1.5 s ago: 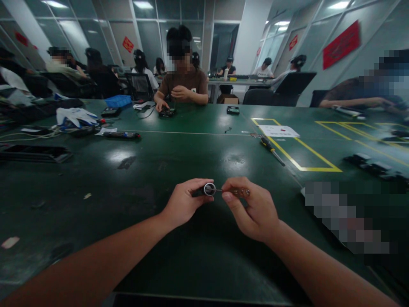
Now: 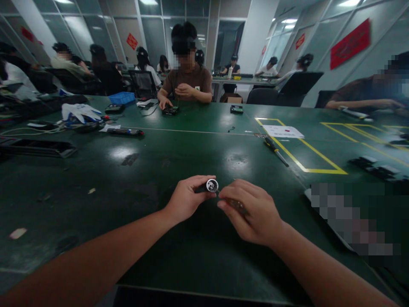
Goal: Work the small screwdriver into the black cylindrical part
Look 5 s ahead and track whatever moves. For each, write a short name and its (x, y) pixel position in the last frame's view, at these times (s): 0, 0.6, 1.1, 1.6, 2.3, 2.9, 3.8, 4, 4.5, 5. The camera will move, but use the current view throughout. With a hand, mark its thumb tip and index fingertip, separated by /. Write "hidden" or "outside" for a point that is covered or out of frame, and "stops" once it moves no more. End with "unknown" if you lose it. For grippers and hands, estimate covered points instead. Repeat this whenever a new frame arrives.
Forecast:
small screwdriver with amber handle: (231, 202) (213, 215) (222, 206) (222, 207) (233, 194) (238, 195) (235, 195) (233, 194) (234, 191) (237, 183)
right hand: (221, 203)/(219, 202) (210, 221)/(206, 221) (216, 209)/(211, 208) (215, 211)/(209, 207) (225, 195)/(221, 194) (228, 195)/(224, 196) (226, 196)/(222, 196) (225, 197)/(220, 197) (226, 191)/(222, 192) (231, 181)/(225, 183)

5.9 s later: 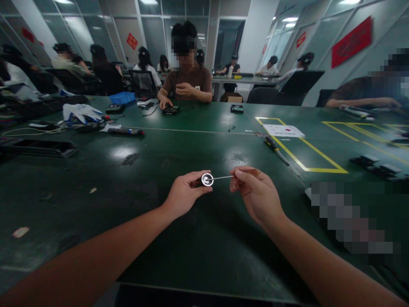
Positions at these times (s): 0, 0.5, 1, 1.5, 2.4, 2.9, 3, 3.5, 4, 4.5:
black cylindrical part with silver rim: (204, 181) (205, 181) (209, 185) (207, 184) (201, 185) (198, 185) (197, 185) (195, 184) (191, 175) (191, 175)
small screwdriver with amber handle: (235, 176) (235, 175) (238, 184) (236, 173) (229, 183) (221, 195) (223, 190) (223, 184) (214, 198) (209, 195)
left hand: (213, 190)/(212, 172) (213, 190)/(212, 172) (214, 193)/(215, 177) (212, 191)/(217, 177) (212, 190)/(205, 185) (209, 187)/(202, 188) (210, 187)/(202, 189) (209, 185)/(200, 187) (203, 176)/(196, 178) (201, 175)/(196, 176)
right hand: (235, 171)/(232, 173) (235, 169)/(231, 172) (228, 184)/(228, 185) (235, 168)/(235, 172) (230, 181)/(221, 177) (218, 198)/(212, 195) (220, 192)/(214, 190) (222, 186)/(217, 184) (212, 204)/(200, 196) (210, 205)/(198, 198)

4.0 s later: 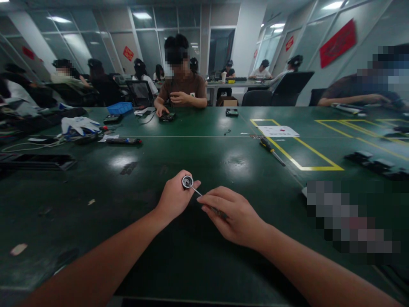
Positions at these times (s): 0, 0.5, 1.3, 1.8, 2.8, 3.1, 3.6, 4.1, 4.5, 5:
small screwdriver with amber handle: (209, 204) (205, 201) (218, 191) (218, 193) (215, 195) (219, 195) (219, 195) (219, 195) (215, 196) (216, 197)
right hand: (208, 210)/(195, 202) (206, 210)/(193, 204) (215, 194)/(208, 190) (215, 195)/(210, 192) (213, 198)/(208, 196) (214, 198)/(210, 196) (215, 198)/(210, 196) (215, 199)/(210, 195) (212, 200)/(207, 196) (212, 202)/(207, 198)

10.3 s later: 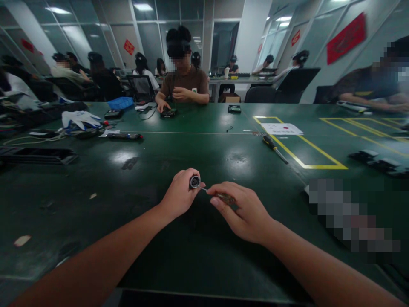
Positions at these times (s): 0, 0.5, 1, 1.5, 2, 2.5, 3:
small screwdriver with amber handle: (219, 196) (218, 196) (215, 199) (209, 201) (209, 199) (234, 175) (230, 179)
left hand: (201, 183)/(199, 182) (200, 182)/(199, 181) (194, 182)/(199, 178) (193, 179)/(197, 175) (192, 181)/(197, 175) (195, 189)/(206, 183) (214, 199)/(211, 197)
right hand: (213, 200)/(207, 195) (213, 201)/(205, 195) (210, 204)/(202, 202) (207, 211)/(198, 204) (206, 209)/(198, 206) (229, 177)/(225, 174) (227, 183)/(221, 179)

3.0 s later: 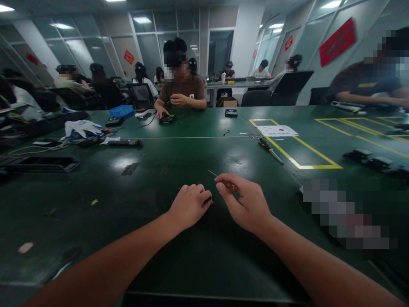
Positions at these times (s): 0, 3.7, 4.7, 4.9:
black cylindrical part with silver rim: hidden (76, 173) (208, 190) (207, 189)
small screwdriver with amber handle: (224, 181) (226, 172) (238, 186) (234, 187)
left hand: (210, 202)/(208, 200) (76, 161)/(81, 160) (218, 199)/(215, 182) (217, 197)/(214, 181)
right hand: (220, 185)/(215, 182) (223, 177)/(219, 170) (232, 187)/(229, 184) (229, 186)/(225, 185)

